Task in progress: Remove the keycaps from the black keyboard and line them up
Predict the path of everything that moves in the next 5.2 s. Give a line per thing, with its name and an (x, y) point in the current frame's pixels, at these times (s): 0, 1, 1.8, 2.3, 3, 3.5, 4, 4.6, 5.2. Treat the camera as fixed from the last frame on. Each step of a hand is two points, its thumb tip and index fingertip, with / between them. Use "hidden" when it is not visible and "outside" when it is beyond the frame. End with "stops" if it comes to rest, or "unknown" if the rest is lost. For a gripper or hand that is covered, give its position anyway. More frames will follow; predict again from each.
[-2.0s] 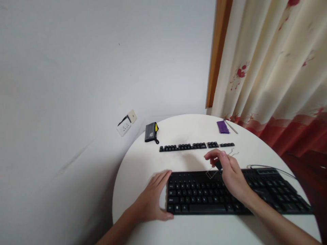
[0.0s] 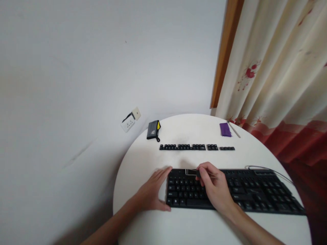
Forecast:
wire keycap puller: (199, 173) (199, 172) (198, 173) (190, 177) (176, 177) (169, 177) (175, 179) (180, 177) (180, 174)
wide black Tab keycap: (172, 182) (172, 182) (172, 182) (172, 182) (172, 182) (171, 182) (170, 183) (170, 176) (172, 172)
left hand: (167, 213)/(170, 169) (169, 214)/(170, 168) (169, 159)/(173, 162) (168, 178)/(171, 175) (168, 189)/(173, 181) (165, 184)/(167, 184) (168, 189)/(172, 182) (173, 189)/(177, 176) (174, 177)/(176, 171)
right hand: (200, 168)/(197, 175) (199, 165)/(198, 171) (198, 168)/(196, 174) (190, 170)/(189, 177) (176, 173)/(173, 181) (166, 179)/(166, 177) (175, 176)/(174, 182) (181, 169)/(181, 177) (183, 168)/(181, 174)

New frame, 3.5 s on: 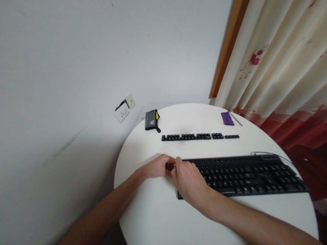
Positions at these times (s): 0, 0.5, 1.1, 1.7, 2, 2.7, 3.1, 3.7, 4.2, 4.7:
wire keycap puller: (178, 167) (186, 170) (195, 167) (195, 163) (194, 162) (200, 160) (203, 160) stops
wide black Tab keycap: (181, 173) (181, 174) (183, 166) (183, 162) (181, 162) (162, 146) (162, 145) (163, 143) stops
left hand: (173, 175)/(175, 175) (178, 180)/(181, 172) (186, 179)/(187, 165) (185, 167)/(187, 161) (185, 168)/(185, 159) (165, 147)/(162, 144) (162, 147)/(160, 143) (163, 145)/(161, 143) stops
right hand: (175, 170)/(174, 168) (186, 166)/(186, 172) (197, 158)/(195, 166) (198, 157)/(195, 164) (198, 156)/(194, 162) (203, 152)/(200, 158) stops

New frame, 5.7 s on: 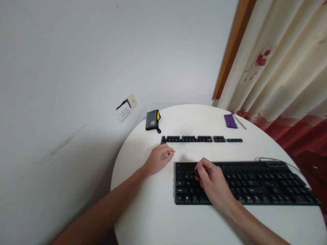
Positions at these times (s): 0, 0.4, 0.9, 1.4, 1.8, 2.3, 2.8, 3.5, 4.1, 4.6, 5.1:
wire keycap puller: (198, 174) (192, 172) (193, 173) (198, 168) (193, 170) (193, 170) (194, 170) (194, 168) (196, 166) (200, 165) (200, 165)
small black letter keycap: (186, 176) (186, 176) (186, 177) (187, 168) (183, 166) (182, 168) (182, 168) (184, 165) (169, 146) (174, 143) (168, 146)
left hand: (172, 153)/(174, 154) (184, 180)/(184, 172) (183, 183)/(184, 172) (183, 178)/(186, 165) (182, 169)/(186, 164) (183, 176)/(184, 167) (184, 175)/(181, 167) (183, 168)/(184, 165) (168, 148)/(168, 146) (173, 145)/(173, 142) (168, 147)/(168, 145)
right hand: (198, 165)/(197, 174) (190, 168)/(190, 175) (193, 166)/(192, 175) (200, 159)/(197, 170) (194, 166)/(190, 170) (194, 165)/(189, 172) (194, 165)/(190, 172) (194, 165)/(190, 170) (198, 163)/(194, 168) (202, 162)/(198, 166) (201, 163)/(198, 167)

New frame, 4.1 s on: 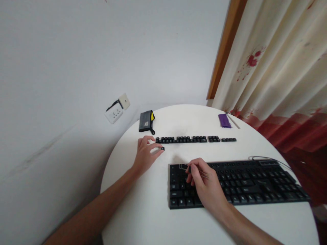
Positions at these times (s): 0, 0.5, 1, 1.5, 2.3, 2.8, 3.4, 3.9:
wire keycap puller: (190, 169) (194, 167) (194, 168) (193, 170) (192, 171) stops
left hand: (162, 150)/(162, 148) (168, 147)/(167, 144) (163, 149)/(162, 147) (163, 149)/(162, 145) (161, 147)/(159, 133) (161, 147)/(159, 133) (170, 155)/(174, 149) (180, 174)/(182, 173)
right hand: (192, 166)/(188, 171) (196, 164)/(192, 168) (195, 165)/(192, 169) (195, 166)/(191, 170) (194, 167)/(190, 172) (195, 167)/(191, 172) (196, 165)/(195, 174) (193, 165)/(192, 174)

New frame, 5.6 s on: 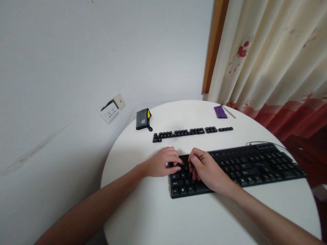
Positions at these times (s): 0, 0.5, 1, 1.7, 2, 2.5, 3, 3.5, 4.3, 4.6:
wire keycap puller: (193, 161) (191, 159) (189, 157) (192, 155) (195, 151) (194, 153) (195, 153) (195, 154) (194, 156) (193, 157)
small black letter keycap: (186, 167) (185, 161) (180, 157) (183, 157) (183, 149) (165, 142) (163, 141) stops
left hand: (181, 169)/(184, 167) (182, 169)/(185, 158) (181, 163)/(183, 157) (183, 159)/(185, 155) (183, 150)/(184, 147) (166, 143)/(166, 142) (164, 142)/(165, 137) (163, 141)/(163, 133) (157, 143)/(157, 129) (157, 143)/(157, 130)
right hand: (190, 157)/(189, 164) (191, 151)/(191, 160) (188, 153)/(182, 155) (188, 152)/(185, 157) (194, 146)/(190, 152) (193, 149)/(190, 155) (194, 149)/(191, 156) (193, 150)/(190, 157) (192, 151)/(189, 159) (191, 153)/(187, 161)

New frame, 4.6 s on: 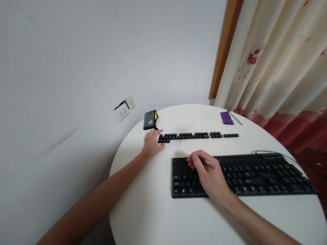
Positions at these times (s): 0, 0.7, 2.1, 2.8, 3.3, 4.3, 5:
wire keycap puller: (196, 159) (206, 151) (200, 160) (201, 163) (203, 163) (203, 149) (201, 153)
small black letter keycap: hidden hidden (192, 170) (192, 170) (194, 169) (192, 147) (193, 155)
left hand: (162, 143)/(163, 131) (166, 142)/(168, 132) (181, 161)/(188, 158) (180, 160)/(190, 160) (180, 160)/(190, 159) (194, 152)/(195, 147) (193, 158)/(196, 154)
right hand: (194, 156)/(190, 163) (210, 142)/(197, 149) (197, 158)/(195, 165) (197, 156)/(195, 164) (198, 153)/(197, 162) (204, 143)/(195, 148) (201, 145)/(196, 151)

